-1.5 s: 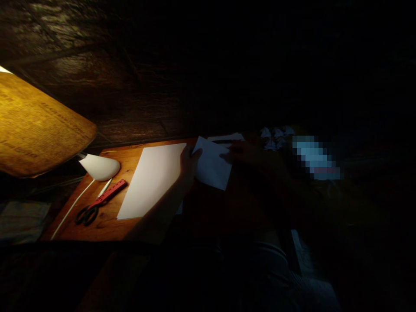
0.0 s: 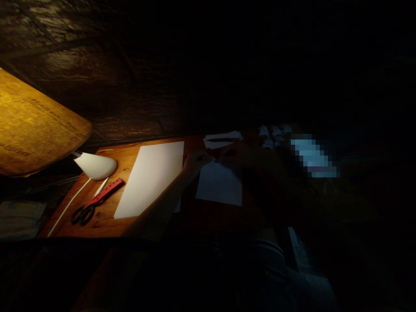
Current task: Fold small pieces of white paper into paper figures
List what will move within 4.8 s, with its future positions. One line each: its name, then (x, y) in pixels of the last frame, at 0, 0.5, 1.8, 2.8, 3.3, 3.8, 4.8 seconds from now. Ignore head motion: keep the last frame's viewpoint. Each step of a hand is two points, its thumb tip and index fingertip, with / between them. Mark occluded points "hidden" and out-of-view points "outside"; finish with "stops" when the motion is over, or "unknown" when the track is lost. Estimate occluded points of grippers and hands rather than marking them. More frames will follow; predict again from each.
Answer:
small creased white paper square: (220, 184) (221, 175) (211, 152) (215, 155) (219, 156) (216, 153) (214, 151)
left hand: (213, 157)/(208, 163) (205, 151)/(200, 156) (200, 145)/(197, 145) (202, 151)/(203, 147) (202, 146)/(202, 145) (206, 155)/(200, 145) (207, 151)/(200, 148)
right hand: (219, 160)/(219, 161) (222, 151)/(226, 154) (220, 150)/(221, 150) (228, 142)/(231, 147) (228, 142)/(227, 147) (229, 136)/(226, 140) (221, 153)/(226, 145)

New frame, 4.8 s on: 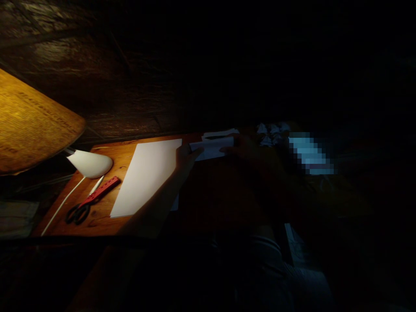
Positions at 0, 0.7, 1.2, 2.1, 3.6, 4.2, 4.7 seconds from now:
left hand: (205, 148)/(198, 145) (203, 152)/(200, 148) (205, 155)/(202, 150) (204, 151)/(197, 142) (205, 154)/(199, 143) (210, 154)/(203, 134) (209, 154)/(207, 140)
right hand: (220, 151)/(224, 143) (222, 153)/(224, 144) (225, 154)/(224, 147) (222, 150)/(224, 139) (220, 145)/(224, 139) (223, 142)/(221, 136) (222, 141)/(221, 139)

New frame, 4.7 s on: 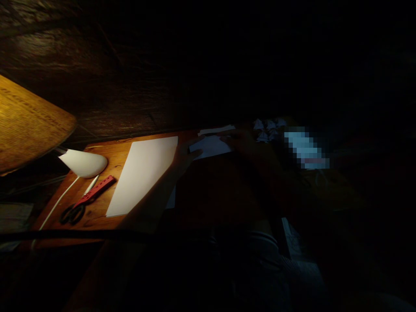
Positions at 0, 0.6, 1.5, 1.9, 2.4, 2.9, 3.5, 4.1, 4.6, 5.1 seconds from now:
small creased white paper square: (210, 147) (211, 147) (211, 145) (211, 146) (210, 145) (208, 145) (208, 145) (206, 144) (212, 151) (209, 163)
left hand: (205, 152)/(203, 137) (204, 151)/(202, 136) (205, 151)/(203, 137) (205, 151)/(202, 136) (204, 150)/(201, 135) (203, 149)/(201, 133) (203, 148)/(198, 133) (200, 143)/(197, 136) (206, 148)/(204, 156) (204, 145)/(204, 151)
right hand: (219, 138)/(217, 136) (219, 139)/(217, 135) (219, 138)/(217, 133) (220, 138)/(217, 132) (219, 138)/(217, 130) (220, 143)/(218, 126) (221, 144)/(218, 131) (210, 151)/(213, 150) (211, 142)/(214, 147) (206, 154)/(213, 157)

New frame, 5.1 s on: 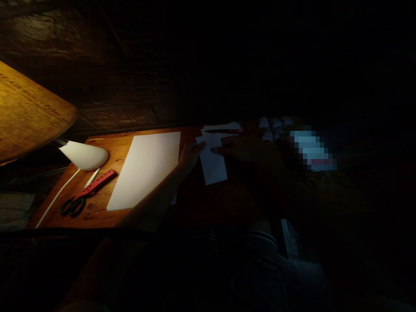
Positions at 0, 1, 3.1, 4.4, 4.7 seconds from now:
small creased white paper square: (212, 160) (214, 165) (211, 146) (208, 141) (205, 139)
right hand: (210, 151)/(217, 154) (216, 141)/(221, 146) (212, 142)/(224, 151) (212, 146)/(219, 153) (211, 146)/(223, 152)

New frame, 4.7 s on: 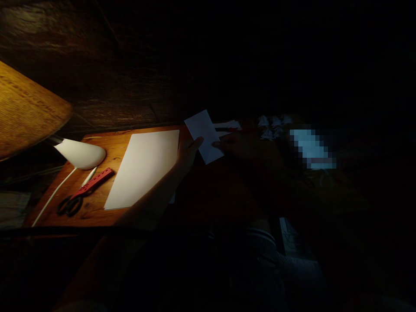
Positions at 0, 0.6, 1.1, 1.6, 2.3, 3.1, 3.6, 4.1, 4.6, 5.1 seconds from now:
small creased white paper square: (204, 137) (200, 134) (208, 143) (211, 159) stops
left hand: (203, 137)/(201, 144) (199, 133)/(198, 137) (205, 137)/(201, 146) (210, 154)/(215, 144) (211, 159)/(216, 148) (209, 159)/(215, 148) (210, 160)/(215, 150) (210, 160)/(213, 151) (208, 160)/(215, 149) (206, 161)/(216, 146)
right hand: (210, 144)/(222, 151) (210, 147)/(222, 152) (213, 141)/(220, 147) (216, 151)/(221, 153) (221, 149)/(214, 149) (226, 155)/(218, 159) (218, 159)/(219, 160) (220, 155)/(217, 155) (222, 159)/(219, 161) (224, 163)/(220, 167)

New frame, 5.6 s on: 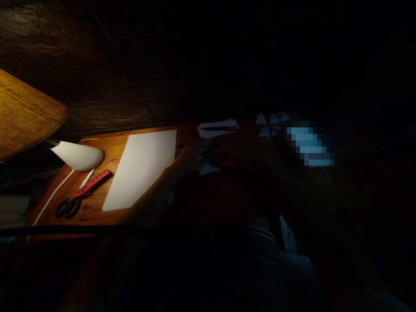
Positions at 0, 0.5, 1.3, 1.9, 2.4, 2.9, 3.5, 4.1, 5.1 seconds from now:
left hand: (206, 160)/(214, 146) (208, 159)/(213, 149) (207, 160)/(213, 152) (209, 167)/(216, 157) (208, 167)/(217, 151) (208, 168)/(216, 146) (217, 165)/(216, 148) (215, 165)/(216, 146) (215, 165)/(216, 143)
right hand: (220, 165)/(218, 166) (220, 151)/(218, 151) (221, 146)/(219, 146) (224, 140)/(223, 141) stops

